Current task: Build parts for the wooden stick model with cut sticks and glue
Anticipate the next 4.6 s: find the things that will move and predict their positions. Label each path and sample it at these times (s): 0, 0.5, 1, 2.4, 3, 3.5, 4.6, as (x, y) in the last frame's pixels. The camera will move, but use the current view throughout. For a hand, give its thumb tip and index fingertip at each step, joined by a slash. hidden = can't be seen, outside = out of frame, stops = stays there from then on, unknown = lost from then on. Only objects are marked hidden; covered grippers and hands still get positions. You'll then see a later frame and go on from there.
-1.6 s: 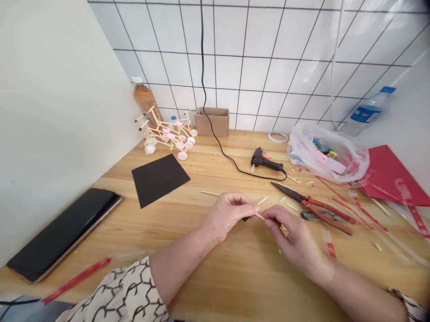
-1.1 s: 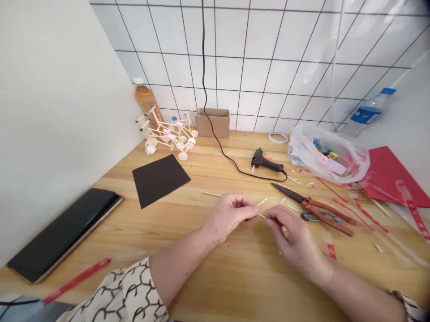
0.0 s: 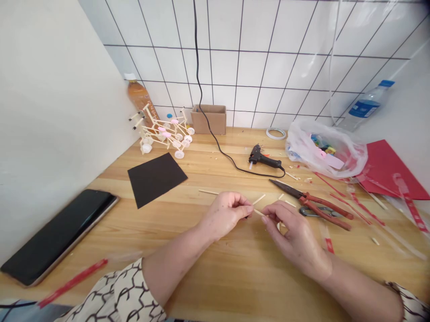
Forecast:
small black paper strip: hidden hidden hidden (255, 209) (258, 205) (254, 208) (249, 200)
left hand: (255, 209)/(253, 212) (258, 212)/(257, 213) (259, 212)/(256, 212) (261, 214)/(259, 211) (261, 213)/(260, 208) (258, 212)/(257, 208) (254, 201)/(249, 201)
right hand: (266, 216)/(262, 219) (266, 218)/(265, 227) (270, 217)/(269, 226) (269, 216)/(270, 224) (269, 211)/(269, 224) (267, 213)/(271, 229) (265, 225)/(264, 233)

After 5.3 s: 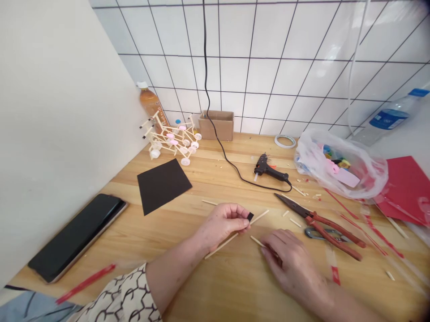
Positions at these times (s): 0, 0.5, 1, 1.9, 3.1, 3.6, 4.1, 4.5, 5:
small black paper strip: (250, 217) (246, 211) (246, 211) (248, 213) (257, 228) (249, 213) (253, 217) (255, 221) (255, 223)
dark metal thread snips: (322, 234) (322, 234) (318, 235) (335, 229) (273, 226) (275, 233) (273, 236) stops
left hand: (256, 223)/(249, 220) (251, 215)/(244, 214) (250, 217)/(244, 214) (251, 217)/(245, 216) (263, 234)/(256, 230) (254, 218)/(248, 214) (255, 223)/(253, 216) (255, 228)/(257, 219) (255, 227)/(257, 221)
right hand: (264, 248)/(262, 252) (309, 220)/(311, 223) (321, 236)/(320, 241) (334, 232)/(341, 228) (275, 232)/(264, 228) (274, 239)/(264, 233) (272, 241)/(266, 247) (270, 241)/(265, 249) (271, 239)/(276, 260)

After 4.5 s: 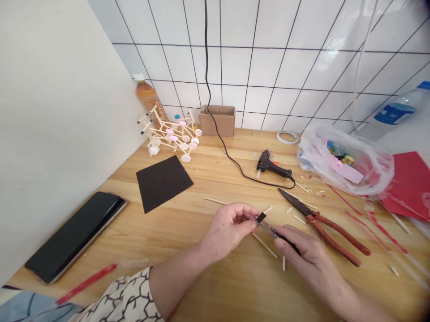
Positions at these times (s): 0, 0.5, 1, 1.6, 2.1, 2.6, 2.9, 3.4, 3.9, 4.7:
small black paper strip: (260, 218) (260, 220) (260, 221) (261, 220) (257, 221) (252, 212) (252, 213) (249, 206) (243, 199) (231, 186)
dark metal thread snips: (279, 235) (278, 235) (279, 237) (280, 235) (285, 229) (309, 231) (302, 236) (306, 248) stops
black hot glue gun: (269, 164) (269, 164) (269, 164) (269, 164) (269, 164) (269, 164) (269, 164) (269, 164) (267, 162) (289, 188)
left hand: (260, 226)/(262, 217) (260, 225)/(262, 218) (259, 227)/(261, 219) (260, 227)/(261, 220) (261, 225)/(260, 217) (259, 216)/(251, 213) (260, 219)/(252, 214) (254, 211)/(247, 206) (248, 204)/(243, 200) (234, 189)/(232, 185)
right hand: (276, 239)/(270, 247) (277, 237)/(281, 258) (276, 238)/(274, 250) (276, 237)/(274, 251) (282, 230)/(279, 239) (310, 234)/(304, 226) (304, 231)/(303, 230) (280, 196)/(280, 196) (276, 173)/(272, 164) (276, 202)/(274, 197)

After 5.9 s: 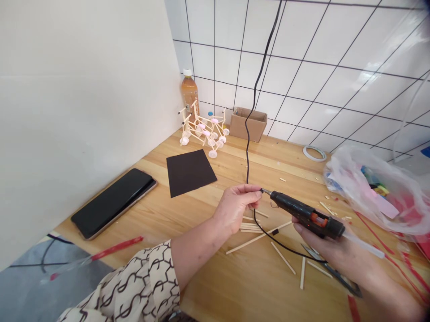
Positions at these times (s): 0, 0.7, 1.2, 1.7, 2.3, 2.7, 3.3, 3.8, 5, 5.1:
small black paper strip: (261, 191) (261, 190) (261, 191) (261, 191) (262, 192) (261, 192) (262, 192) (263, 193) (270, 203) (270, 204)
black hot glue gun: hidden (306, 215) (306, 216) (306, 216) (306, 216) (306, 216) (317, 211) (307, 180) (304, 186) (304, 186)
left hand: (265, 194)/(262, 190) (264, 194)/(261, 190) (264, 194)/(261, 190) (263, 195)/(261, 190) (262, 196)/(262, 192) (262, 196)/(262, 191) (264, 197)/(262, 192) (267, 198)/(262, 194) (273, 208)/(270, 203) (273, 209)/(270, 203)

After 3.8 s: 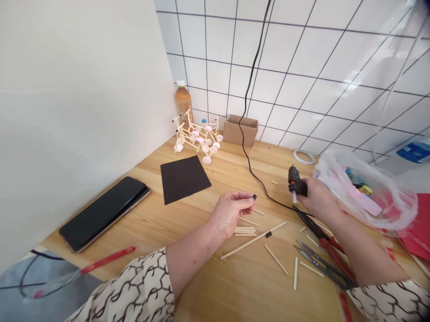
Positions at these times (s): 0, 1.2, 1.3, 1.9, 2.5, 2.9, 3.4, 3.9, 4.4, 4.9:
short wooden stick: (276, 259) (276, 259) (276, 259) (273, 256) (278, 230) (278, 231) (279, 231) (279, 231) (278, 233) (276, 239)
small black paper strip: (255, 197) (261, 206) (261, 207) (264, 209) (272, 221) (272, 221) (273, 222) (273, 222) (271, 227) hidden
left hand: (258, 201)/(254, 198) (264, 211)/(261, 206) (264, 211)/(261, 206) (267, 214)/(264, 209) (276, 224)/(273, 219) (277, 225)/(274, 220) (277, 226)/(273, 220) (278, 227)/(273, 221) (275, 215)/(274, 227) (280, 230)/(273, 232)
right hand: (296, 192)/(296, 187) (296, 246)/(294, 253) (300, 243)/(300, 250) (278, 258)/(280, 266) (279, 234)/(270, 231) (279, 235)/(270, 233) (280, 234)/(270, 232) (280, 233)/(270, 233) (281, 235)/(275, 240) (280, 241)/(274, 247)

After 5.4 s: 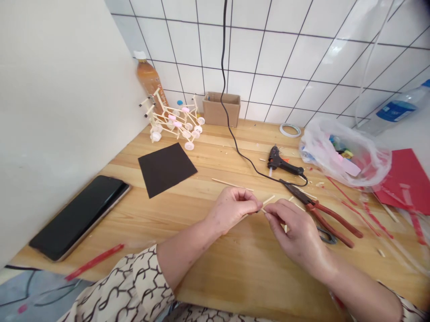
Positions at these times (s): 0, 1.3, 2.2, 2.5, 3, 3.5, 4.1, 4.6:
short wooden stick: (264, 212) (265, 215) (262, 217) (263, 217) (263, 219) (263, 221) stops
left hand: (265, 205)/(259, 209) (260, 217)/(256, 217) (252, 220)/(253, 224) (254, 219)/(256, 221) (259, 224)/(258, 226) (259, 217)/(254, 226) (256, 221)/(255, 222) (257, 224)/(256, 222)
right hand: (270, 214)/(263, 218) (271, 217)/(263, 221) (267, 218)/(262, 225) (266, 218)/(261, 224) (268, 221)/(265, 226) (269, 223)/(262, 226) (269, 222)/(263, 227) (269, 222)/(265, 231)

